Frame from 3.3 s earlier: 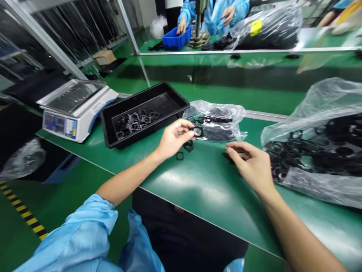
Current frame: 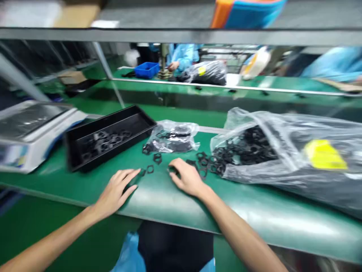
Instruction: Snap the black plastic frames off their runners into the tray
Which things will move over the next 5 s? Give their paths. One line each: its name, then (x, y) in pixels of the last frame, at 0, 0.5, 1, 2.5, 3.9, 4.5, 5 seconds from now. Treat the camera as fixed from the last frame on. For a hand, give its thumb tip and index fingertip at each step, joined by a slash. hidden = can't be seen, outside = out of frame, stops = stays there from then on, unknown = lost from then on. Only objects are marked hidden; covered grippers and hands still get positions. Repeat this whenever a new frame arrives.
small black plastic ring frame: (143, 173) (140, 174) hidden (135, 173) hidden (174, 149) (169, 156)
black plastic plate with round hole: (172, 171) (169, 172) (163, 177) (166, 168) (168, 159) (177, 155) (172, 158)
left hand: (134, 183)/(141, 171) (137, 178)/(138, 179) unknown
right hand: (172, 172)/(169, 168) (170, 176)/(166, 169) (163, 180)/(160, 173) (162, 172)/(164, 160) (170, 159)/(166, 164) (178, 156)/(179, 159) (172, 160)/(175, 162)

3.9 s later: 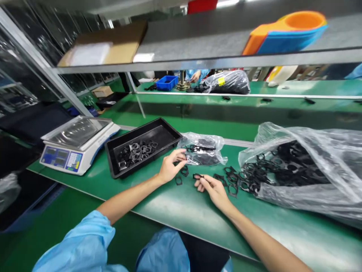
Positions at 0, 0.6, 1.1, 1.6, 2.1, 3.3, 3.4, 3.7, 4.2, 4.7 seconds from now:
small black plastic ring frame: hidden (202, 168) (199, 175) (200, 176) (200, 176) (202, 177) (201, 176) (201, 176) (202, 178) (201, 175)
black plastic plate with round hole: (197, 177) (206, 173) (201, 176) stops
left hand: (187, 160)/(186, 152) (201, 166)/(199, 163) (196, 170)/(196, 171) (198, 173)/(198, 174) (197, 173)/(197, 173) (199, 177)/(199, 176) (199, 177)/(198, 175) (198, 175)/(197, 175) (199, 177)/(199, 178) (198, 176)/(200, 175)
right hand: (200, 176)/(194, 181) (208, 175)/(207, 176) (202, 178)/(203, 179) (202, 179)/(203, 180) (203, 178)/(204, 180) (202, 180)/(202, 182) (203, 179)/(202, 182) (203, 180)/(201, 182) (204, 179)/(207, 182) (205, 172)/(208, 178)

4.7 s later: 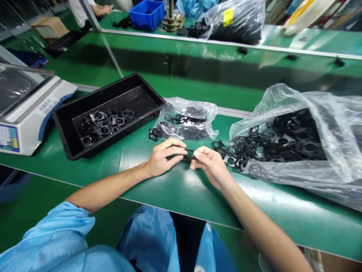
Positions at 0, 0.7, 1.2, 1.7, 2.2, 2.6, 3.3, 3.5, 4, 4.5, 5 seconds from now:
small black plastic ring frame: (188, 153) (190, 158) stops
left hand: (184, 154)/(187, 153) (186, 157)/(188, 156) (185, 159)/(191, 158) (185, 159)/(190, 158) (187, 159)/(189, 157) (188, 161)/(187, 161) (189, 157)/(186, 154) (189, 158)/(187, 156) (190, 163)/(189, 161) (190, 159)/(187, 158) (190, 160)/(191, 154)
right hand: (193, 151)/(196, 156) (195, 160)/(194, 161) (195, 160)/(192, 159) (195, 161)/(193, 161) (196, 161)/(193, 161) (195, 161)/(193, 161) (191, 161)/(191, 158) (192, 159)/(192, 159) (193, 157)/(194, 162) (193, 157)/(194, 165) (191, 159)/(191, 161)

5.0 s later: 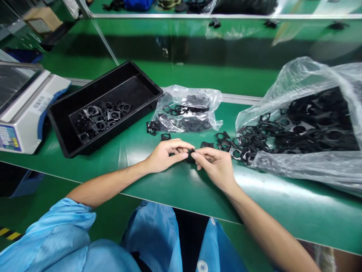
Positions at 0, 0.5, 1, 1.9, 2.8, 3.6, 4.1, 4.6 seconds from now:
left hand: (190, 153)/(191, 147) (188, 148)/(185, 145) (189, 151)/(186, 146) (189, 152)/(188, 149) (187, 153)/(187, 152) (187, 148)/(184, 148) (183, 152)/(185, 153) (188, 156)/(192, 153)

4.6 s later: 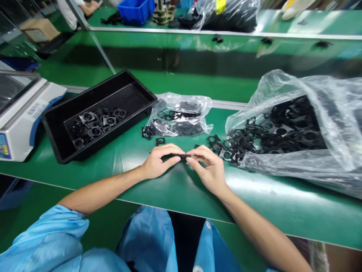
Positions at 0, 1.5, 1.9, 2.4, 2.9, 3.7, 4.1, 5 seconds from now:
small black plastic ring frame: (183, 156) (159, 157) (170, 153) (184, 148) (186, 153) (184, 154) (183, 155) (186, 153)
black plastic plate with round hole: (184, 156) (189, 163) (189, 150) (188, 149) (189, 154) (185, 155) (184, 156) (187, 155)
left hand: (181, 157)/(185, 155) (161, 159)/(160, 154) (187, 147)/(182, 140) (183, 150)/(181, 142) (181, 150)/(183, 150) (181, 151)/(183, 151) (180, 150)/(183, 150) (181, 153)/(180, 152)
right hand: (187, 157)/(185, 156) (179, 166)/(178, 161) (189, 153)/(194, 145) (191, 149)/(189, 141) (191, 148)/(193, 150) (184, 154)/(189, 158) (183, 156)/(189, 160) (188, 158)/(190, 162)

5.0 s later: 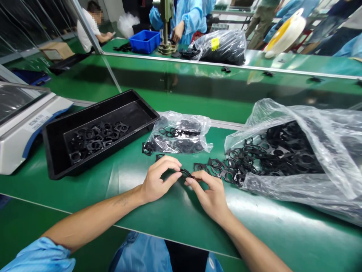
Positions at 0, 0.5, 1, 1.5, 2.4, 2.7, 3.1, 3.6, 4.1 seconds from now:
left hand: (180, 172)/(179, 172) (179, 171)/(179, 173) (181, 171)/(179, 172) (178, 172)/(182, 172) (182, 178)/(180, 175) (182, 180)/(182, 178) (182, 180)/(183, 180) (180, 176)/(180, 175) (182, 172)/(180, 169)
right hand: (187, 178)/(189, 182) (187, 179)/(187, 182) (186, 178)/(188, 184) (192, 171)/(192, 174) (190, 176)/(189, 177) (191, 176)/(189, 177) (191, 175)/(189, 176) (187, 177)/(189, 177) (185, 175)/(187, 174)

